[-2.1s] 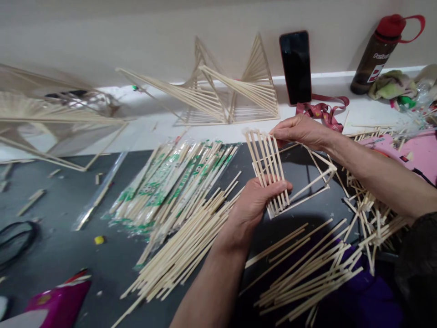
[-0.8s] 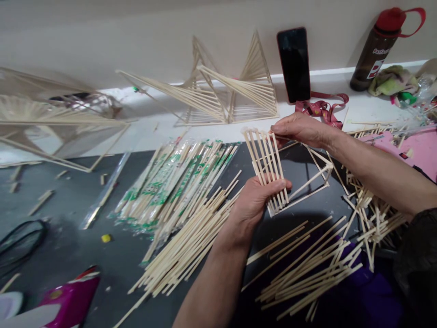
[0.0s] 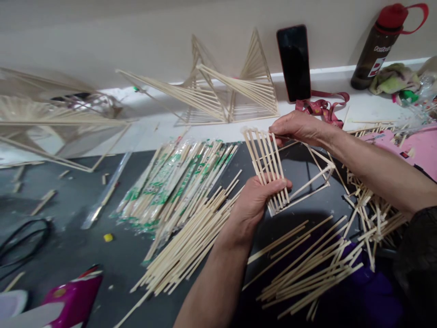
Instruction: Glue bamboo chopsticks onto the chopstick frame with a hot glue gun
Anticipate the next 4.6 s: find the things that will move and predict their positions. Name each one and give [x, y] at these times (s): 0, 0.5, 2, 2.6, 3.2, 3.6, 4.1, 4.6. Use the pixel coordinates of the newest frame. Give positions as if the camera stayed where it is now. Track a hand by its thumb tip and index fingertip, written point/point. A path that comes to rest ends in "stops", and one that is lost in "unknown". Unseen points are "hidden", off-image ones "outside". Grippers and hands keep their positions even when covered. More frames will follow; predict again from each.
right hand: [268, 133]/[273, 141] [267, 132]/[273, 140] [267, 130]/[275, 141] [267, 126]/[271, 141] [266, 132]/[273, 144] [266, 118]/[269, 140] [352, 105]/[345, 131] [295, 211]/[296, 208]

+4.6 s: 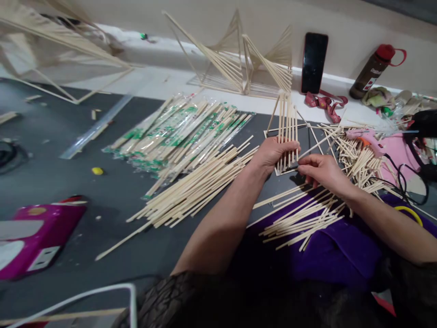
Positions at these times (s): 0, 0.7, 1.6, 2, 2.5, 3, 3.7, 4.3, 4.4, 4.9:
right hand: [298, 169]/[297, 170] [294, 160]/[296, 166] [294, 159]/[296, 166] [294, 160]/[296, 166] [296, 159]/[296, 168] [298, 166]/[294, 168] [302, 169]/[300, 178] [301, 155]/[296, 157] [300, 154]/[296, 158] [309, 167]/[311, 175]

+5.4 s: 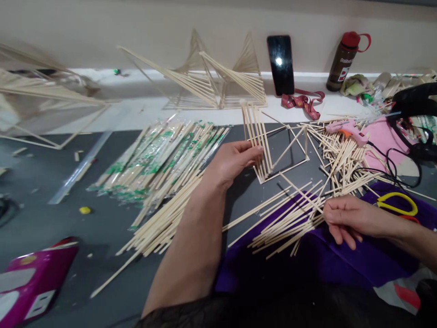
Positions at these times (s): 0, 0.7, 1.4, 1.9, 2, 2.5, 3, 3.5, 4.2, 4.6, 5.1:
single bamboo chopstick: [305, 195] [287, 176] [307, 174] [304, 171] [305, 173] [304, 173] [294, 168] [279, 159] [275, 157] stops
pink hot glue gun: [348, 129] [348, 129] [345, 125] [356, 98] [354, 95] [341, 93] [351, 91] [313, 94] [297, 97] [296, 98] [297, 101]
left hand: [265, 150]/[263, 153] [295, 167]/[289, 165] [316, 170]/[315, 172] [314, 168]/[313, 171] [315, 168]/[314, 172] [315, 168]/[314, 172] [299, 162]/[303, 166] [284, 151]/[290, 157] [279, 152]/[283, 157] stops
right hand: [319, 216]/[333, 231] [296, 202]/[302, 207] [348, 137]/[354, 136] [361, 114]/[362, 116] [363, 108]/[358, 113] [350, 124]/[340, 112] [345, 110]/[341, 108] [309, 100]/[307, 106] [290, 103]/[296, 119] stops

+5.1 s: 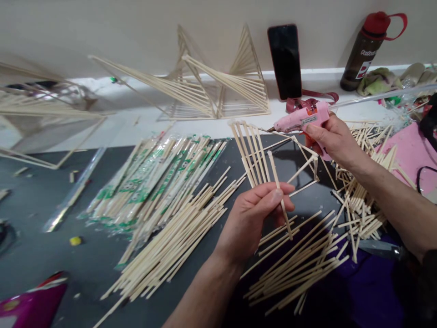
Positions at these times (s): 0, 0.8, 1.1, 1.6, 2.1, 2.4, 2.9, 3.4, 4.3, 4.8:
single bamboo chopstick: [281, 195] [290, 203] [299, 208] [300, 216] [316, 240] [318, 260] [327, 271] [375, 119] [288, 151] [283, 165]
pink hot glue gun: [309, 117] [370, 130] [361, 133] [385, 155] [385, 155] [385, 155] [385, 155] [385, 155] hidden hidden
left hand: [285, 189]/[292, 193] [298, 197]/[303, 199] [308, 204]/[310, 203] [308, 213]/[316, 210] [323, 243]/[321, 246] [299, 227]/[288, 213] [297, 225]/[296, 223] [314, 243]/[320, 244] [256, 138]/[262, 144] [268, 143]/[268, 140]
right hand: [300, 124]/[308, 141] [367, 134]/[368, 136] [358, 137]/[360, 137] [360, 173]/[353, 180] [310, 223]/[316, 238] [307, 227]/[313, 242] [315, 239]/[321, 256] [374, 77]/[390, 92] [268, 120]/[278, 127] [268, 141]/[276, 144]

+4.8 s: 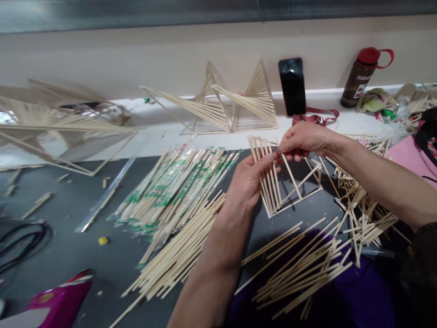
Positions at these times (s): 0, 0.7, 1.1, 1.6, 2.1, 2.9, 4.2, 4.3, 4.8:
single bamboo chopstick: [290, 173] [288, 174] [287, 175] [283, 175] stops
left hand: [279, 154]/[277, 152] [278, 155]/[274, 150] [277, 156]/[274, 148] [278, 156]/[275, 149] [279, 156]/[275, 150] [279, 156]/[275, 149] [287, 182]/[285, 181] [288, 185]/[288, 185] [288, 183]/[287, 187]
right hand: [278, 152]/[285, 154] [271, 159]/[283, 157] [272, 158]/[283, 157] [272, 156]/[282, 157] stops

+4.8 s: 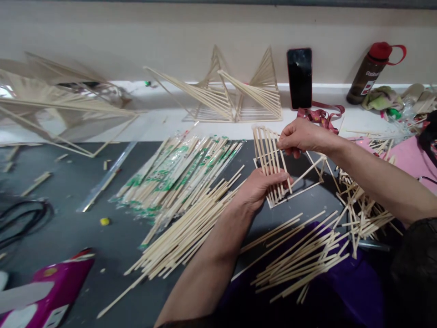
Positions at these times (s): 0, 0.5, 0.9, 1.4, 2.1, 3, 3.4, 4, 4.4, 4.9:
pink hot glue gun: hidden hidden hidden hidden hidden [371, 148] [371, 148] [371, 148] [368, 146] [415, 116]
right hand: [280, 148]/[285, 151] [278, 148]/[285, 150] [278, 148]/[284, 150] [282, 141]/[287, 145] [275, 134]/[277, 142] [330, 142]/[327, 144] [363, 147]/[357, 152] [400, 170]/[385, 175] [369, 154]/[370, 156] [407, 144]/[403, 140]

